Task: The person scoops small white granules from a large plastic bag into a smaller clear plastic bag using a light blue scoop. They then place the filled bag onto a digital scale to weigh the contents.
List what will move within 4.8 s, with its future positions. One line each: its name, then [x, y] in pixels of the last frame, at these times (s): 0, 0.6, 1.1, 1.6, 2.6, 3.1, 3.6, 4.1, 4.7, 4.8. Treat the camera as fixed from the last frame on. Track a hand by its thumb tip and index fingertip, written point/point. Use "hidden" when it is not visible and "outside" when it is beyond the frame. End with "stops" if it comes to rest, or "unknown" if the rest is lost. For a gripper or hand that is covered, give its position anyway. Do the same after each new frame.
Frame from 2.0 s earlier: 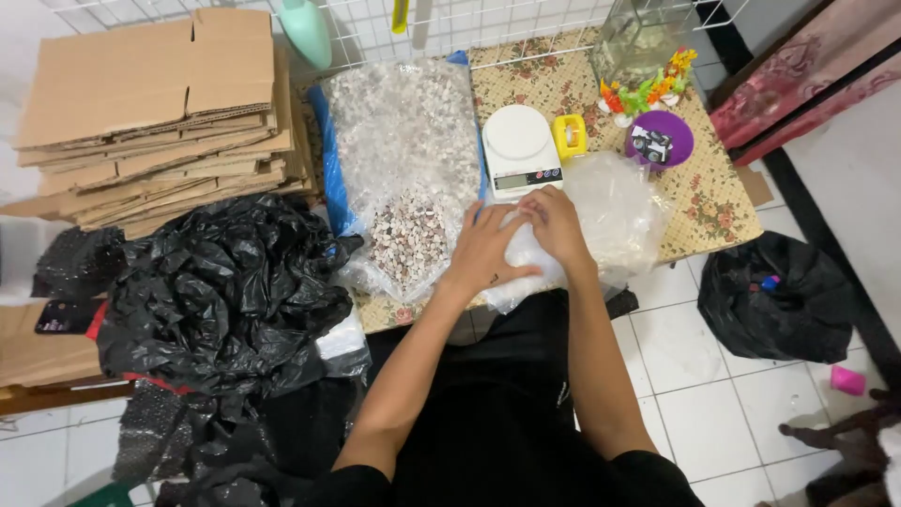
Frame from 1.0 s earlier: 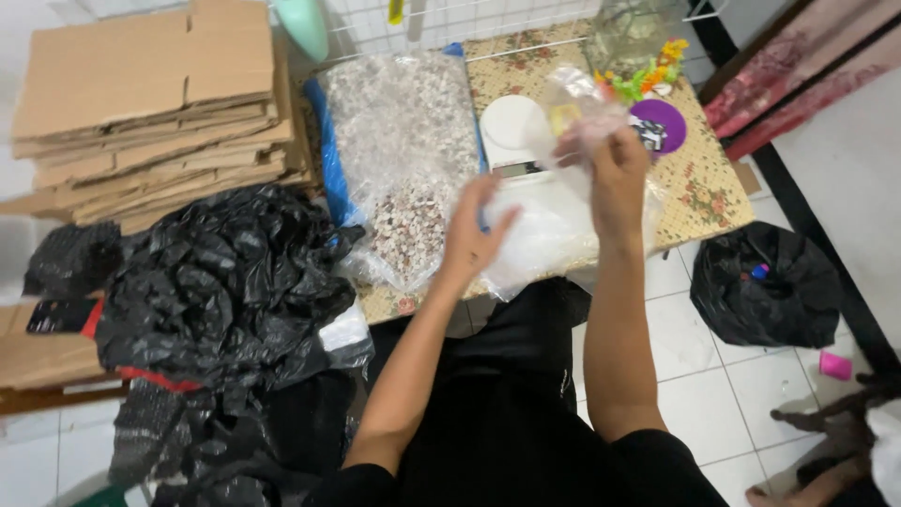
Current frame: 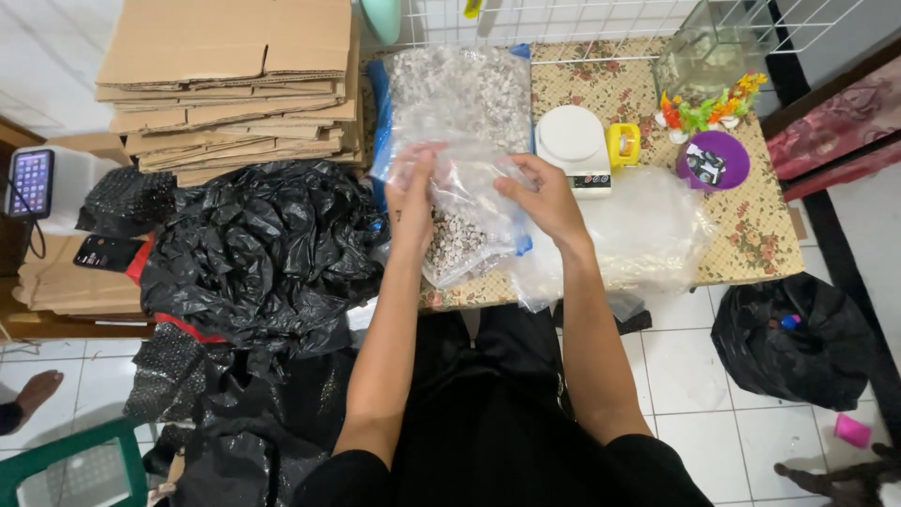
small clear plastic bag: [458, 180] [474, 154] [482, 161] [482, 175] [447, 146] [476, 167] [470, 166] [405, 163] [400, 160] [398, 158]
light blue plastic scoop: [381, 17] [381, 17] [381, 17] [381, 17] [381, 17] [381, 17] [381, 17] [381, 17] outside outside
left hand: [432, 149]/[427, 146] [414, 141]/[409, 129] [420, 148]/[420, 140] [480, 176]/[469, 143] [379, 145]/[386, 147] [452, 153]/[403, 107] [434, 152]/[435, 138] [374, 148]/[370, 143] [367, 142]/[372, 140] [372, 141]/[369, 139]
right hand: [494, 179]/[503, 160] [546, 152]/[556, 131] [559, 131]/[568, 113] [513, 132]/[523, 106] [504, 159]/[506, 153] [524, 134]/[529, 111] [501, 119]/[503, 100] [392, 24]/outside outside outside

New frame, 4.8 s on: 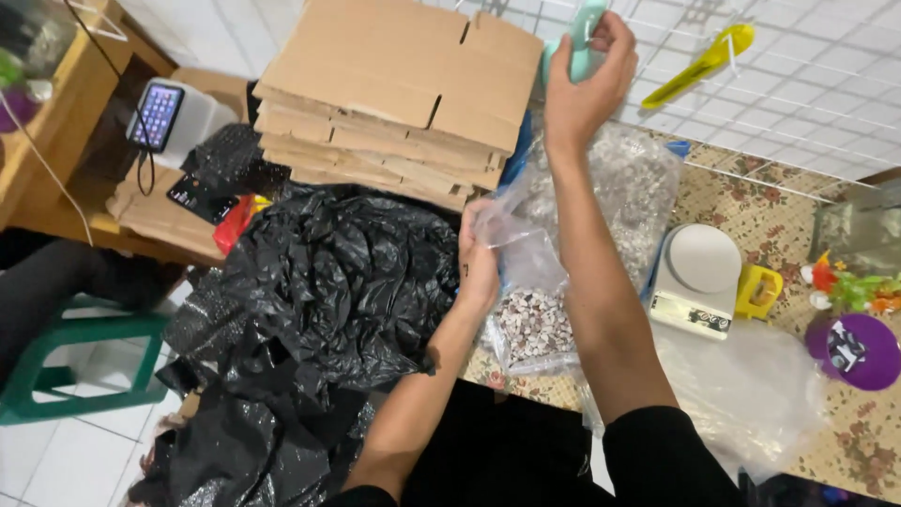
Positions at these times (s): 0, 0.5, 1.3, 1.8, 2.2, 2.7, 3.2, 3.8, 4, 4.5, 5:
small clear plastic bag: [521, 242] [535, 257] [574, 272] [590, 238] [585, 221] [580, 249] [549, 276] [584, 282] [601, 278] [573, 278] [557, 240]
light blue plastic scoop: [574, 45] [617, 126] [618, 310] [644, 286] [622, 306] [609, 328] [580, 349] [613, 366] [631, 368] [637, 360] [623, 305]
left hand: [500, 215]/[498, 211] [504, 222]/[515, 225] [547, 263]/[564, 275] [618, 293]/[612, 263] [555, 243]/[556, 230] [551, 279]/[571, 272] [514, 303]/[529, 314] [556, 310]/[573, 322] [578, 317]/[596, 315] [554, 302]/[571, 288] [531, 285]/[525, 256]
right hand: [570, 40]/[603, 16] [622, 115]/[651, 92] [594, 260]/[599, 280] [607, 274]/[614, 260] [594, 279]/[590, 265] [594, 288]/[594, 269] [558, 321]/[565, 306] [596, 328]/[601, 312] [618, 334]/[628, 312] [612, 316]/[620, 297] [612, 313]/[630, 287]

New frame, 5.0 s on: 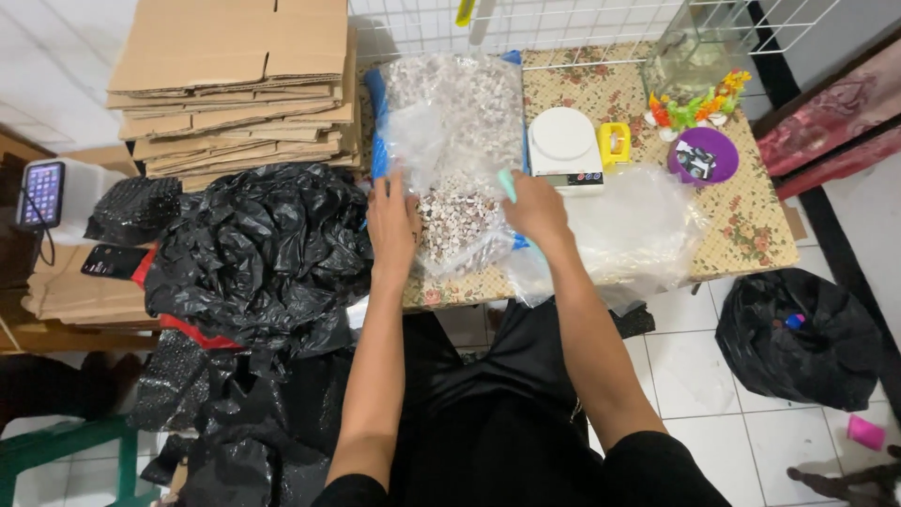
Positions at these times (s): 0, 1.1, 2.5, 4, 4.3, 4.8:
small clear plastic bag: [417, 144] [425, 134] [430, 154] [435, 148] [432, 147] [427, 166]
light blue plastic scoop: [512, 194] [559, 197] [501, 176] [489, 193] stops
left hand: [413, 191]/[398, 168] [417, 183]/[412, 156] [411, 176]/[408, 167] [424, 180]/[430, 157] [418, 166]/[401, 162] [419, 164]/[410, 148]
right hand: [502, 201]/[512, 177] [529, 173]/[538, 168] [535, 148]/[550, 137] [456, 175]/[451, 156] [456, 169]/[457, 153] [443, 175]/[445, 170]

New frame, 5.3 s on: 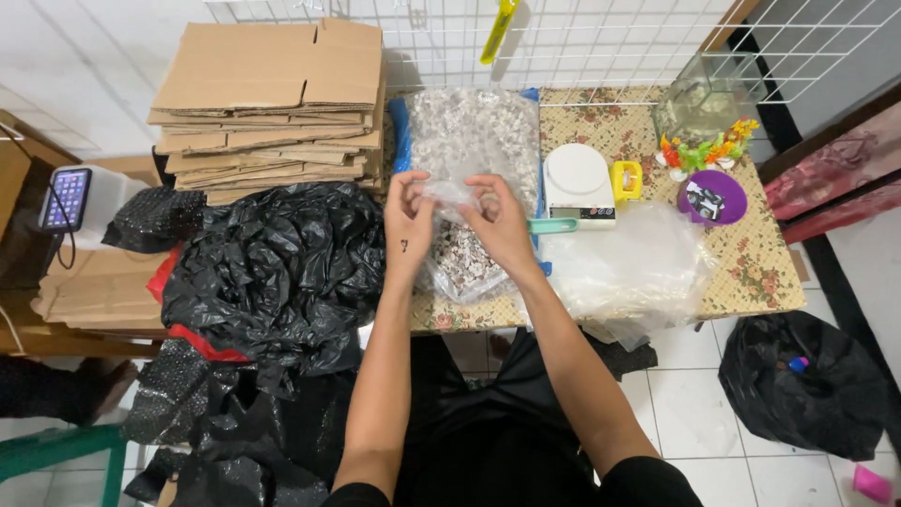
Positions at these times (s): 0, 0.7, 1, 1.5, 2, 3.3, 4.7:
small clear plastic bag: [449, 194] [473, 204] [472, 204] [475, 182] [455, 195] [430, 191] [423, 186]
light blue plastic scoop: [538, 225] [538, 225] [538, 225] [538, 225] [538, 225] [509, 228] [543, 211]
left hand: [432, 202]/[429, 177] [448, 182]/[442, 199] [451, 185]/[455, 192] [416, 189]/[428, 182] [435, 200]/[455, 210] [436, 201]/[434, 202] [431, 189]/[424, 190]
right hand: [459, 212]/[466, 182] [492, 207]/[484, 170] [493, 217]/[480, 183] [497, 207]/[498, 175] [459, 211]/[462, 183] [522, 239]/[527, 219] [584, 199]/[568, 197]

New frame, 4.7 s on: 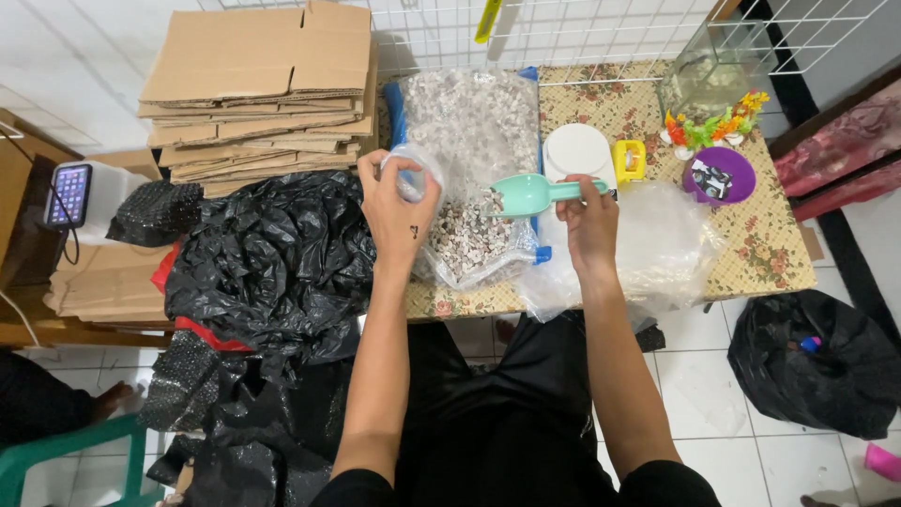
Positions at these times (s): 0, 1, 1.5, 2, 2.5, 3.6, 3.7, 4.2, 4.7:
small clear plastic bag: [417, 172] [455, 186] [443, 180] [443, 176] [447, 169] [451, 169] [449, 173] stops
light blue plastic scoop: [535, 194] [502, 164] [453, 140] [501, 168] [502, 141] [515, 184] [517, 187] [524, 194] [536, 187]
left hand: [425, 175]/[418, 176] [459, 198]/[460, 157] [445, 189]/[440, 148] [444, 184]/[435, 150] [459, 190]/[438, 145] [460, 190]/[441, 145] [458, 189]/[439, 147] [460, 197]/[443, 155] [461, 188]/[442, 154]
right hand: [584, 180]/[568, 179] [559, 155]/[544, 155] [491, 152]/[481, 148] [559, 167]/[545, 182] [541, 159]/[535, 167] [543, 171]/[528, 181] [546, 175]/[534, 181] [544, 177]/[531, 188] [572, 175]/[559, 186]

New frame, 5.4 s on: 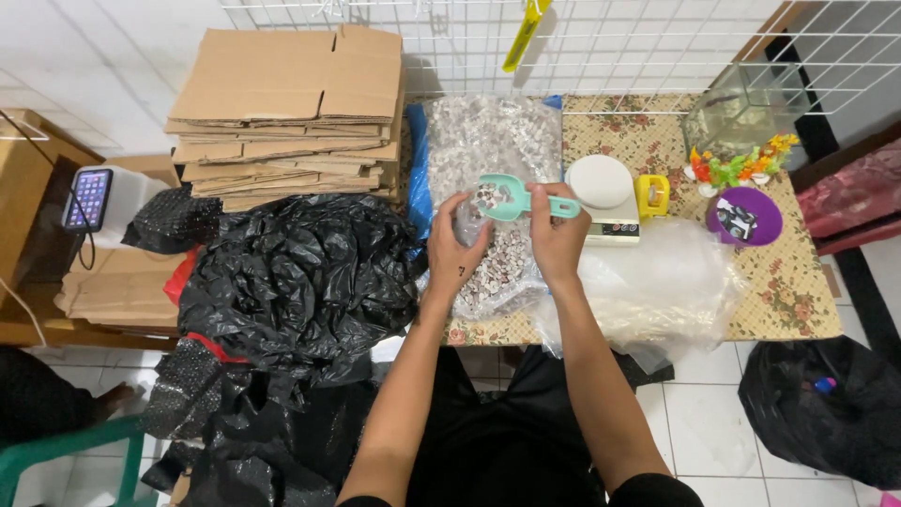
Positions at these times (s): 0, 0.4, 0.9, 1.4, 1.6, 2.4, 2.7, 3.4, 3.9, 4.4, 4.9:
light blue plastic scoop: [512, 199] [509, 207] [546, 239] [544, 230] [540, 228] [561, 228] [545, 201] [512, 205] [516, 251] [545, 231] [538, 231]
left hand: [492, 225]/[467, 193] [491, 222]/[462, 184] [489, 220]/[471, 193] [489, 219]/[472, 190] [489, 220]/[471, 191] [490, 220]/[465, 186] [495, 223]/[450, 181] [493, 224]/[454, 181] [488, 220]/[475, 195] [483, 220]/[479, 207] [485, 219]/[474, 195]
right hand: [540, 185]/[528, 188] [507, 217]/[507, 205] [576, 211]/[564, 228] [566, 199]/[560, 225] [564, 194]/[554, 219] [604, 206]/[578, 220] [593, 185]/[563, 197] [513, 206]/[514, 200] [536, 225]/[527, 238] [558, 210]/[558, 228] [562, 205]/[548, 222]

